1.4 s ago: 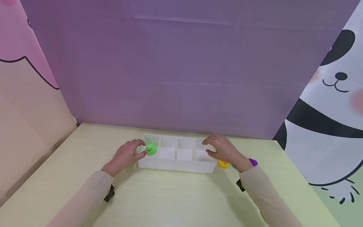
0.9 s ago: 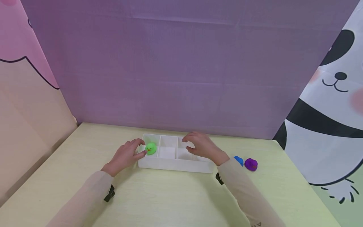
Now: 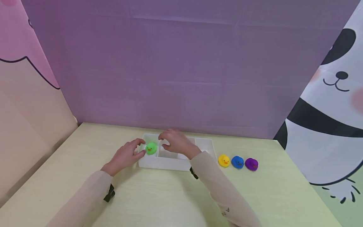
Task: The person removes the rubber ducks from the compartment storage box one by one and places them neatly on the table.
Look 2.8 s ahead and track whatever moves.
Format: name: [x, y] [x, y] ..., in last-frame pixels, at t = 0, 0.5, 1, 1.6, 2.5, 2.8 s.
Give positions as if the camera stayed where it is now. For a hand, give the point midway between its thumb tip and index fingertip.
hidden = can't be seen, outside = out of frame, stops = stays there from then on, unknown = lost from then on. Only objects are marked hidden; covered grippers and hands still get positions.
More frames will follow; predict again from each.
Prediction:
right hand: [169, 142] [161, 143] [160, 144] stops

